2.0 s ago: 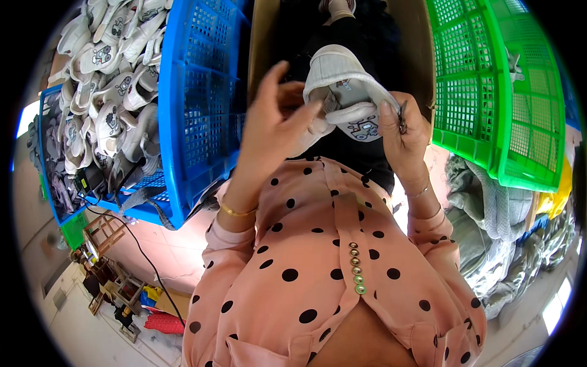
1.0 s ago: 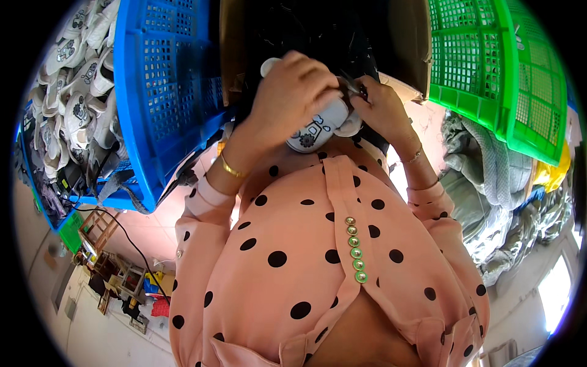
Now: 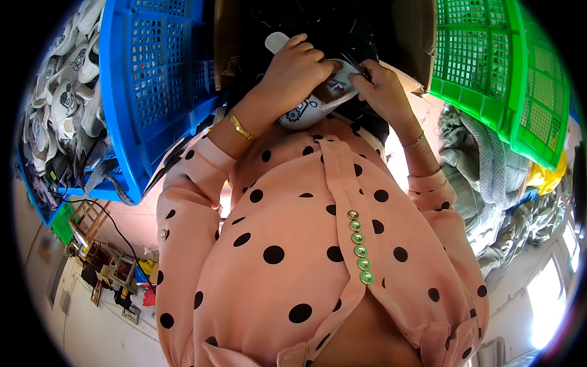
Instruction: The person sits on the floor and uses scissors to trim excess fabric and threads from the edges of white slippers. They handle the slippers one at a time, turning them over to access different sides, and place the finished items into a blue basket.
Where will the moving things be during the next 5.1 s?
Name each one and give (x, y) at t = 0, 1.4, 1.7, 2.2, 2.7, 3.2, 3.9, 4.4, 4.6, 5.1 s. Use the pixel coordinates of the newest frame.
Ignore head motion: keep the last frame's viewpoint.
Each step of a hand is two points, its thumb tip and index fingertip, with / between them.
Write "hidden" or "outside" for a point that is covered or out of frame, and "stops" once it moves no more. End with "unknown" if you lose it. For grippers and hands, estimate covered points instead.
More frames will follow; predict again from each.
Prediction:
white slipper with cartoon print: (319, 96) (333, 106) (334, 107) (333, 110) (336, 105) (345, 65) (309, 58) hidden hidden hidden
white slipper with cartoon print and red patch: hidden hidden hidden hidden hidden hidden (41, 141) (41, 141) (54, 105) hidden
small metal thread scissors: (360, 69) (360, 74) (359, 76) (356, 78) (378, 91) (390, 62) hidden hidden hidden (446, 31)
left hand: (320, 71)/(331, 68) (337, 79)/(339, 73) (338, 80)/(341, 72) (335, 83)/(339, 78) (314, 42)/(311, 42) (290, 24)/(288, 8) (327, 86)/(336, 64) (64, 56)/(72, 41) (64, 103)/(54, 106) unknown
right hand: (353, 76)/(359, 76) (388, 82)/(383, 83) (385, 83)/(381, 87) (380, 88)/(378, 89) (359, 96)/(371, 104) (382, 64)/(383, 57) (346, 96)/(361, 78) (546, 78)/(531, 55) (506, 53)/(486, 33) (426, 23)/(410, 18)

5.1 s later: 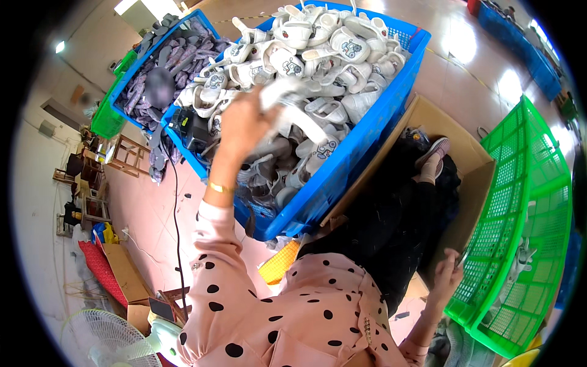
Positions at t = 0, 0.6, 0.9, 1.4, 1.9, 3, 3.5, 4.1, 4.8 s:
white slipper with cartoon print and red patch: (278, 97) (392, 277) (383, 273) (387, 275) (386, 277) (373, 284) stops
small metal thread scissors: (460, 261) (417, 280) (412, 283) (412, 284) (390, 286) (386, 287) (385, 283) (389, 281) (395, 278)
left hand: (280, 108)/(262, 97) (393, 272)/(401, 261) (358, 361)/(379, 365) (373, 281)/(385, 272) (373, 272)/(380, 268) (373, 277)/(373, 277) stops
right hand: (452, 256)/(447, 251) (404, 280)/(406, 273) (402, 281)/(402, 273) (403, 281)/(402, 273) (383, 286)/(392, 275) (379, 291)/(394, 291) (379, 287)/(393, 290) (384, 284)/(392, 285) (384, 280)/(381, 283)

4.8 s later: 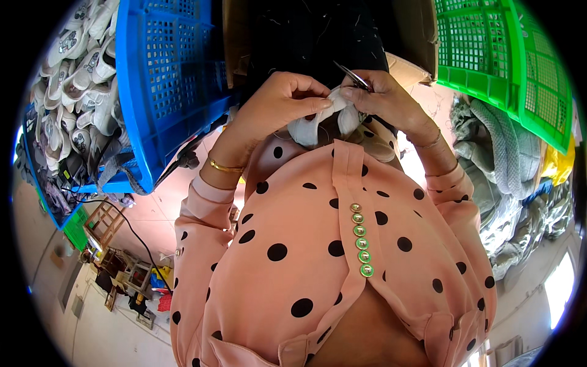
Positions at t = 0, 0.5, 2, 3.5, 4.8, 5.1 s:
small metal thread scissors: (356, 80) (351, 95) (362, 74) (349, 94) (343, 89) (357, 60)
left hand: (329, 103)/(331, 97) (325, 99)/(327, 95) (330, 93)/(330, 89) (309, 93)/(316, 92) stops
right hand: (341, 93)/(343, 99) (346, 109)/(370, 94) (349, 88)/(342, 93) (339, 105)/(368, 102) (340, 100)/(365, 93) (348, 79)/(352, 74)

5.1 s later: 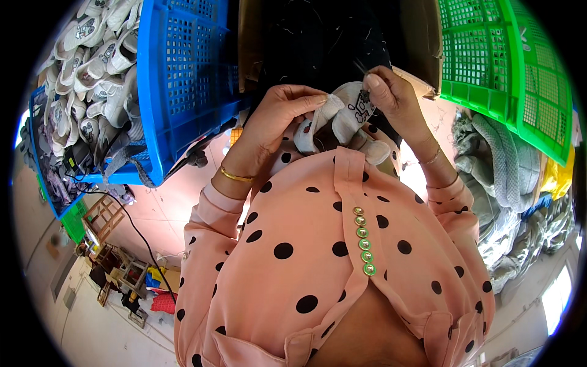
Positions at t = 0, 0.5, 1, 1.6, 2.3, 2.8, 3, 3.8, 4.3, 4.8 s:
white slipper with cartoon print and red patch: (336, 116) (333, 120) (337, 88) (349, 66) (308, 33) (330, 53) (335, 75) (343, 89) (343, 86) (356, 96)
small metal thread scissors: (365, 72) (339, 91) (368, 83) (394, 79) (369, 81) (359, 46) (365, 74) (366, 76) (357, 73) (378, 73)
left hand: (322, 100)/(326, 98) (328, 102)/(332, 98) (334, 111)/(345, 106) (311, 84)/(323, 73) (306, 63)/(310, 52) (334, 123)/(335, 118) (327, 117)/(335, 113) (340, 59)/(344, 53) (343, 55)/(346, 47) (334, 54)/(345, 42)
right hand: (356, 89)/(360, 85) (347, 93)/(354, 81) (352, 92)/(351, 109) (371, 85)/(364, 93) (353, 78)/(357, 70) (352, 52)/(358, 42) (359, 81)/(363, 74) (359, 86)/(380, 87) (353, 82)/(377, 84) (365, 86)/(375, 70)

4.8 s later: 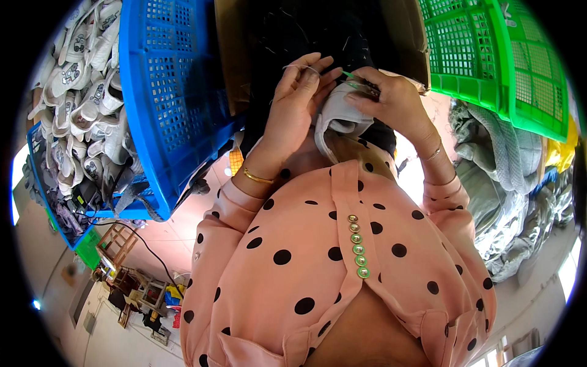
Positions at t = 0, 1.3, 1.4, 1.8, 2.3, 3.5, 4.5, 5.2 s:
small metal thread scissors: (361, 83) (374, 98) (374, 98) (375, 97) (374, 97) hidden hidden hidden
left hand: (313, 73)/(324, 57) (339, 98)/(337, 98) (338, 94)/(337, 97) (339, 102)/(338, 96) (336, 93)/(338, 94) (337, 103)/(335, 98) (345, 89)/(337, 83) (348, 87)/(341, 84)
right hand: (349, 99)/(357, 80) (355, 112)/(354, 89) (355, 112)/(354, 89) (356, 111)/(355, 88) (355, 110)/(354, 88) (360, 108)/(354, 87) (363, 91)/(357, 80) (367, 91)/(359, 78)

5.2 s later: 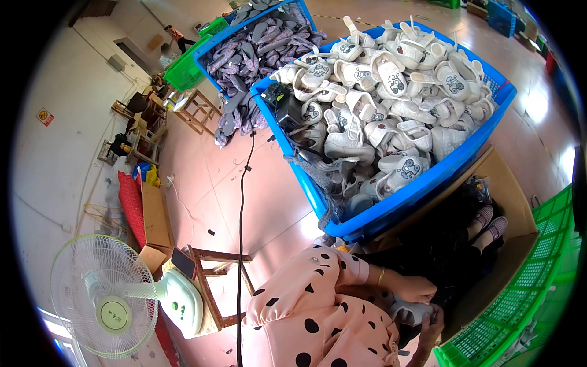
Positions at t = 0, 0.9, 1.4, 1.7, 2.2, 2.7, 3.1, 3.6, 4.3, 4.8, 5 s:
small metal thread scissors: hidden (422, 323) (425, 326) (420, 324) (421, 321) (423, 316) (416, 318) (406, 320) (403, 325) (406, 319) (405, 319)
left hand: (426, 305)/(425, 300) (411, 300)/(410, 298) (418, 311)/(417, 303) (426, 306)/(415, 306) (428, 308)/(415, 309) (403, 289)/(426, 294) (396, 307)/(407, 307) (392, 311)/(403, 309) (394, 310)/(400, 307) (395, 311)/(402, 308) (396, 304)/(405, 302)
right hand: (425, 315)/(430, 307) (411, 318)/(425, 311) (414, 321)/(423, 313) (412, 321)/(424, 316) (418, 322)/(425, 331) (420, 318)/(425, 328) (426, 320)/(424, 327) (394, 315)/(390, 321) (402, 326)/(408, 339) (404, 324)/(412, 335) (404, 323)/(412, 333)

